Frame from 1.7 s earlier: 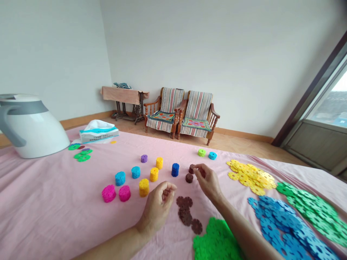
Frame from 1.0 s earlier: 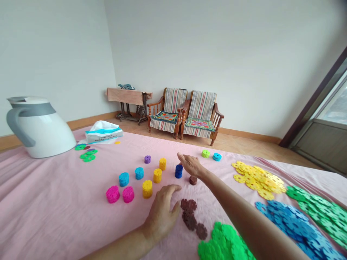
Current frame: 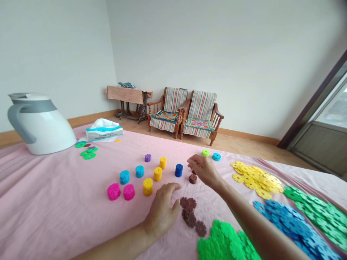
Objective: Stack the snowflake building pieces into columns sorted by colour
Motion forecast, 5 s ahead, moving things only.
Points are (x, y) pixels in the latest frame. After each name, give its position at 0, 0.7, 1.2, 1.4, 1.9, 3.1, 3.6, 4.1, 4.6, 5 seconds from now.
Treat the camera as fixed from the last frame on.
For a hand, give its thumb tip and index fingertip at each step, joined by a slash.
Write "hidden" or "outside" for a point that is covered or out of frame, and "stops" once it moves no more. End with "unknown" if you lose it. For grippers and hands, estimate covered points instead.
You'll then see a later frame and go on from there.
brown snowflake piece: (191, 204) (192, 203) (190, 199) (187, 196) (201, 170) (193, 176) stops
left hand: (174, 202)/(181, 188) (175, 202)/(183, 190) (183, 195)/(183, 202) (182, 191)/(182, 199) (182, 187)/(180, 196) (179, 193)/(182, 196) (179, 197)/(185, 182) (184, 193)/(188, 173) stops
right hand: (189, 161)/(188, 167) (199, 206)/(193, 202) (190, 200)/(188, 198) (187, 204)/(184, 195) (198, 174)/(199, 169) (197, 175)/(197, 174) (204, 181)/(198, 174) (204, 183)/(197, 174) stops

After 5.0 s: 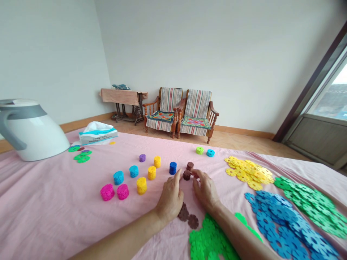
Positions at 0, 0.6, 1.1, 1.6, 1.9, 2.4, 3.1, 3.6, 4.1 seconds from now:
brown snowflake piece: hidden hidden hidden hidden (180, 213) (190, 183) (186, 172) stops
left hand: (178, 191)/(183, 170) (178, 191)/(184, 170) (173, 188)/(180, 174) (170, 187)/(175, 182) stops
right hand: (197, 181)/(190, 172) (197, 182)/(190, 173) (198, 177)/(194, 177) (195, 226)/(186, 210) (189, 225)/(179, 214) (192, 187)/(191, 184) (188, 174)/(189, 172) (187, 175)/(189, 172) (187, 178)/(188, 172)

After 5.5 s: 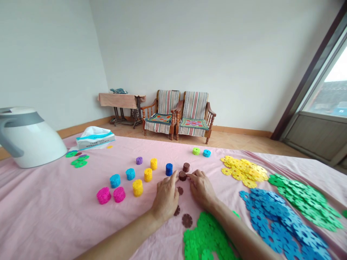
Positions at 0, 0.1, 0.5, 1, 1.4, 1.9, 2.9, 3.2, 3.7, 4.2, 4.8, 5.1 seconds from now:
brown snowflake piece: (180, 191) (180, 191) (180, 191) (180, 191) (180, 191) (180, 191) (180, 191) (180, 191) (180, 191) (181, 191) (180, 185) (184, 174)
left hand: (174, 190)/(180, 172) (174, 191)/(180, 172) (173, 191)/(179, 172) (173, 192)/(179, 172) (174, 192)/(179, 172) (175, 191)/(178, 169) (175, 191)/(179, 169) (175, 191)/(179, 169) (167, 192)/(176, 171) (173, 188)/(178, 182) (176, 180)/(176, 187) (173, 176)/(174, 182)
right hand: (193, 182)/(186, 177) (194, 182)/(186, 177) (197, 176)/(192, 163) (194, 173)/(189, 163) (195, 174)/(190, 163) (194, 183)/(186, 171) (194, 184)/(185, 173) (194, 184)/(186, 174) (187, 189)/(181, 183) (183, 194)/(182, 191) (180, 193)/(176, 184) (186, 179)/(186, 174)

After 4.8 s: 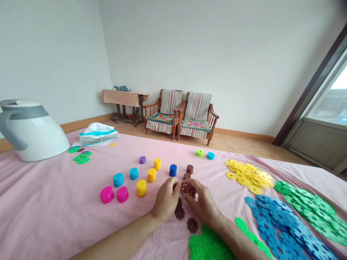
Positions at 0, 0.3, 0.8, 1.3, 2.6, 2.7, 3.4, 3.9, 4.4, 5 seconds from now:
brown snowflake piece: (185, 187) (188, 176) (187, 175) (187, 175) (187, 175) (187, 175) (187, 175) (187, 175) hidden hidden
brown snowflake piece: hidden hidden hidden hidden (181, 197) (181, 197) (181, 196) (184, 184) (189, 173) (188, 174)
left hand: (181, 182)/(181, 189) (178, 177)/(179, 184) (178, 178)/(180, 185) (178, 178)/(180, 186) (173, 174)/(174, 185) (175, 176)/(176, 185) (180, 200)/(185, 198) (183, 188)/(186, 187) (190, 177)/(190, 175) (189, 176)/(189, 175)
right hand: (185, 195)/(181, 186) (192, 181)/(192, 176) (188, 178)/(189, 176) (188, 177)/(189, 175) (194, 185)/(191, 190) (196, 185)/(193, 189) (207, 188)/(204, 189) stops

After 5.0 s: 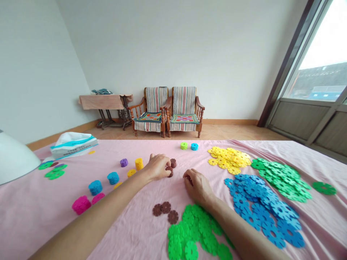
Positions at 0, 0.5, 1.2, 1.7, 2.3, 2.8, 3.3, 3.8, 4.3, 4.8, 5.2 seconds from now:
brown snowflake piece: (157, 210) (157, 210) (157, 209) (154, 206) (168, 167) stops
brown snowflake piece: (166, 207) (166, 207) (166, 207) (166, 207) (166, 207) (166, 207) (166, 207) (165, 206) (164, 206) (165, 194) (164, 195)
left hand: (170, 171)/(170, 170) (171, 170)/(172, 168) (156, 215)/(160, 211) (151, 211)/(157, 209) (168, 171)/(170, 170) (170, 171)/(171, 171) (171, 170)/(172, 169) (163, 217)/(170, 211) (162, 210)/(167, 206) (163, 198)/(169, 192) (162, 200)/(167, 195)

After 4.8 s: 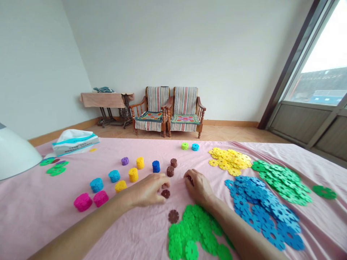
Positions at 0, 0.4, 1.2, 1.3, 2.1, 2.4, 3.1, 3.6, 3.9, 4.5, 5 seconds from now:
brown snowflake piece: (165, 194) (165, 194) (170, 166) (171, 167) (170, 168) (170, 168) (170, 168) hidden hidden hidden hidden
brown snowflake piece: (173, 216) (173, 216) (173, 216) (173, 216) (173, 216) (173, 216) (171, 191) (170, 168) stops
left hand: (164, 197)/(169, 191) (162, 199)/(168, 194) (170, 170)/(172, 168) (171, 171)/(173, 168) (171, 175)/(174, 172) (167, 225)/(178, 218) (167, 196)/(174, 196) (171, 171)/(172, 169) (170, 171)/(171, 168) (166, 169)/(171, 162) (161, 188)/(164, 164)
right hand: (187, 178)/(185, 180) (187, 178)/(185, 180) (187, 179)/(185, 181) (188, 179)/(185, 181) (187, 178)/(185, 180) (187, 178)/(185, 181) (187, 178)/(185, 181) (187, 178)/(184, 181) (187, 178)/(185, 182) (187, 178)/(184, 181) (187, 178)/(180, 172)

